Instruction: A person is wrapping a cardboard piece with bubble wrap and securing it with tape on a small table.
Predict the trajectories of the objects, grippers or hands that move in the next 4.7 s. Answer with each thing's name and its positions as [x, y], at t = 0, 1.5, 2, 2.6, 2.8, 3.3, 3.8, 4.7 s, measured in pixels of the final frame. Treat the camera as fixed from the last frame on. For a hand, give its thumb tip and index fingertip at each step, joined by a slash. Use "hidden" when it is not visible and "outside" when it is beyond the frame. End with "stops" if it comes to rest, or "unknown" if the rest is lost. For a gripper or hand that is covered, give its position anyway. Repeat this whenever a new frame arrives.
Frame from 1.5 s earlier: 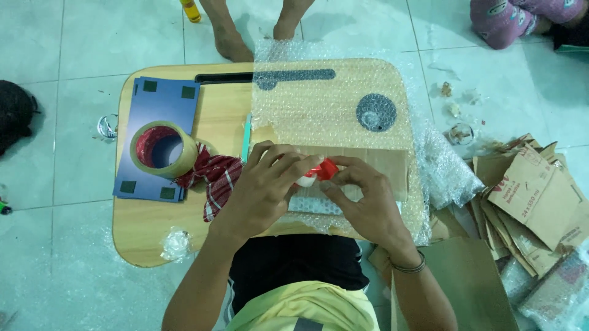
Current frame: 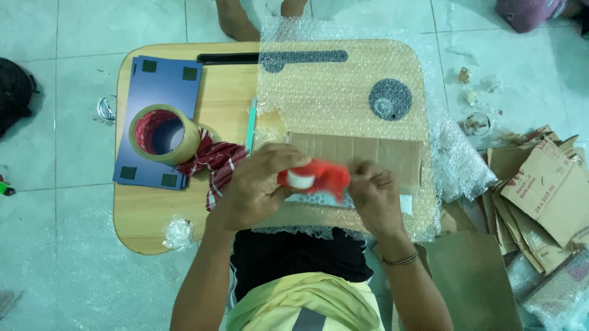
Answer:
red tape dispenser: [315, 178] [235, 93] stops
clear tape strip: hidden [325, 211] [283, 199] [311, 182] [312, 178] [321, 176] [312, 171] [316, 162]
left hand: [304, 185]/[309, 159] [328, 215]/[324, 209] [278, 207]/[278, 202] [308, 189]/[301, 177] [305, 179]/[302, 176] [300, 174]/[310, 173] [291, 163]/[299, 165] [304, 169]/[307, 151]
right hand: [356, 178]/[362, 190] [326, 220]/[324, 213] [320, 227]/[318, 204] [321, 193]/[331, 182] [323, 191]/[329, 178] [327, 185]/[333, 171] [328, 188]/[331, 168] [329, 183]/[332, 157]

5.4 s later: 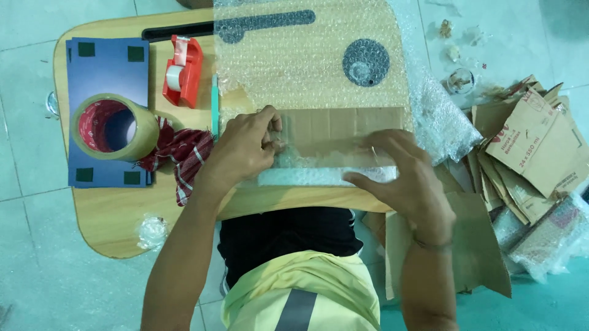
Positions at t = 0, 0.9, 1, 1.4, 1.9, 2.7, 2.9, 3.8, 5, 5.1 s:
red tape dispenser: [183, 72] [183, 72] [183, 72] [183, 72] [183, 72] [183, 72] [189, 65] [311, 164] stops
left hand: [268, 146]/[276, 133] [332, 198]/[322, 133] [332, 194]/[321, 132] [330, 190]/[320, 133] [327, 188]/[316, 134] [213, 89]/[153, 41] [192, 89]/[158, 40] [304, 179]/[310, 151] stops
right hand: [349, 179]/[359, 145] [368, 172]/[378, 168] [371, 169]/[381, 167] [364, 169]/[372, 156] [330, 165]/[345, 145] [337, 168]/[340, 149] [334, 163]/[341, 148] [331, 180]/[331, 161] [356, 177]/[354, 184] [358, 178]/[357, 184]

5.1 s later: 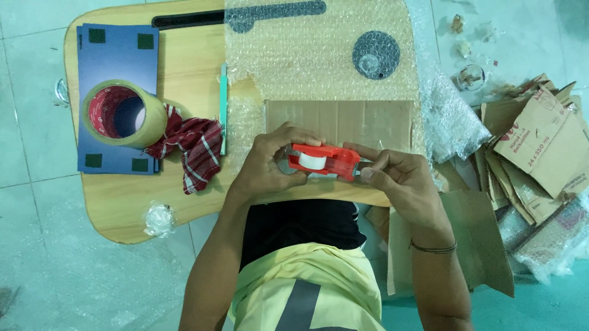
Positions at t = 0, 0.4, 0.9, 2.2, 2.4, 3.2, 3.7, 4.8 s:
red tape dispenser: [323, 161] [324, 161] [324, 162] [326, 162] [325, 163] [307, 138] [187, 65] [188, 65]
clear tape strip: hidden hidden hidden [352, 170] [352, 170] [393, 165] [378, 189] [348, 155]
left hand: [312, 173]/[318, 145] [312, 173]/[318, 146] [311, 175]/[319, 148] [311, 176]/[321, 147] [310, 178]/[321, 147] [308, 161]/[299, 124] [191, 86]/[168, 66] [341, 170]/[340, 157]
right hand: [369, 171]/[367, 178] [368, 170]/[366, 176] [366, 174]/[369, 180] [362, 169]/[368, 178] [360, 171]/[368, 178] [408, 170]/[393, 174] [379, 197]/[380, 181] [356, 180]/[378, 155]

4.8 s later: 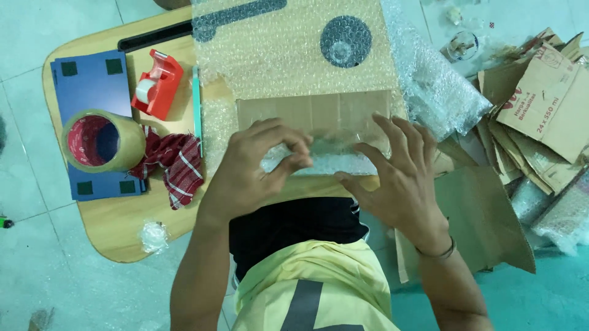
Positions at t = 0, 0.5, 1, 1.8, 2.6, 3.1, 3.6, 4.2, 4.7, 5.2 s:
bubble wrap sheet: [296, 78] [296, 81] [291, 80] [295, 78] [292, 76] [289, 78] [288, 79] [282, 82] [280, 88] [270, 89]
clear tape strip: [315, 153] [340, 148] [341, 137] [339, 128] [337, 128] [339, 131] [337, 132] [328, 140] [321, 146] [321, 146]
left hand: [310, 169]/[305, 156] [325, 151]/[325, 154] [326, 138]/[320, 150] [317, 114]/[322, 102] [306, 128]/[335, 95] [329, 149]/[335, 109] [325, 150]/[333, 108] [259, 164]/[253, 155] [231, 189]/[220, 177] [247, 194]/[237, 182]
right hand: [337, 175]/[357, 147] [348, 163]/[359, 157] [346, 152]/[355, 148] [353, 147]/[359, 124] [349, 143]/[360, 118] [348, 144]/[362, 117] [348, 143]/[360, 118] [366, 149]/[367, 129] [385, 170]/[382, 145] [377, 165]/[384, 133]

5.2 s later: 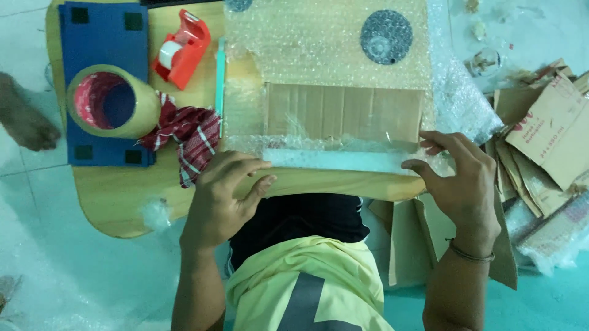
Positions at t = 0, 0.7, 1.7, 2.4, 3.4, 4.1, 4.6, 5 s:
red tape dispenser: [181, 50] [181, 50] [181, 50] [305, 141] [304, 170] [291, 158] [301, 166] [309, 179]
clear tape strip: hidden hidden hidden hidden hidden hidden [329, 175] [337, 192]
left hand: [274, 178]/[267, 165] [245, 177]/[240, 165] [210, 70]/outside [277, 157]/[287, 130] [271, 186]/[287, 155] [276, 171]/[272, 138] [284, 177]/[279, 144] [297, 192]/[287, 156]
right hand: [407, 166]/[422, 134] [400, 164]/[406, 132] [429, 145]/[427, 139] [323, 190]/[348, 135] [350, 197]/[364, 201] [329, 171]/[337, 176] [335, 177]/[348, 182] [345, 190]/[360, 202]

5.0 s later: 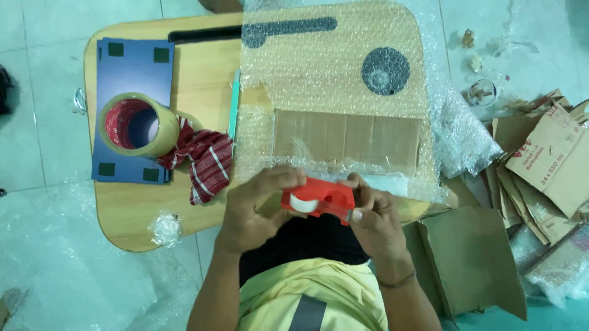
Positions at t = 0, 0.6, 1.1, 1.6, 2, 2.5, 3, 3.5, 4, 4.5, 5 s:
red tape dispenser: [318, 200] [270, 129] [208, 83] stops
bubble wrap sheet: [335, 99] [335, 99] [335, 99] [335, 99] [335, 99] [333, 91] [331, 93] [324, 92] [325, 93] [331, 94] [336, 96]
clear tape strip: [343, 212] [380, 205] [371, 211] [365, 207] [391, 172] [409, 165] [409, 163] [407, 151] [406, 149] [413, 146] hidden
left hand: [306, 211]/[298, 178] [267, 146]/[238, 121] [217, 109]/[189, 67] [366, 215]/[366, 210] [389, 175]/[376, 178] [402, 158]/[398, 162] [391, 155]/[394, 164] [388, 134]/[400, 136] [388, 144]/[399, 139] [399, 142]/[412, 134] [293, 198]/[316, 120]
right hand: [352, 211]/[366, 222] [398, 215]/[391, 218] [372, 216]/[375, 207] [361, 215]/[396, 190] [401, 187]/[433, 160] [414, 171]/[417, 161] [412, 174]/[430, 134] [394, 177]/[434, 123] [394, 176]/[434, 124] [394, 174]/[430, 123] [394, 221]/[395, 127]

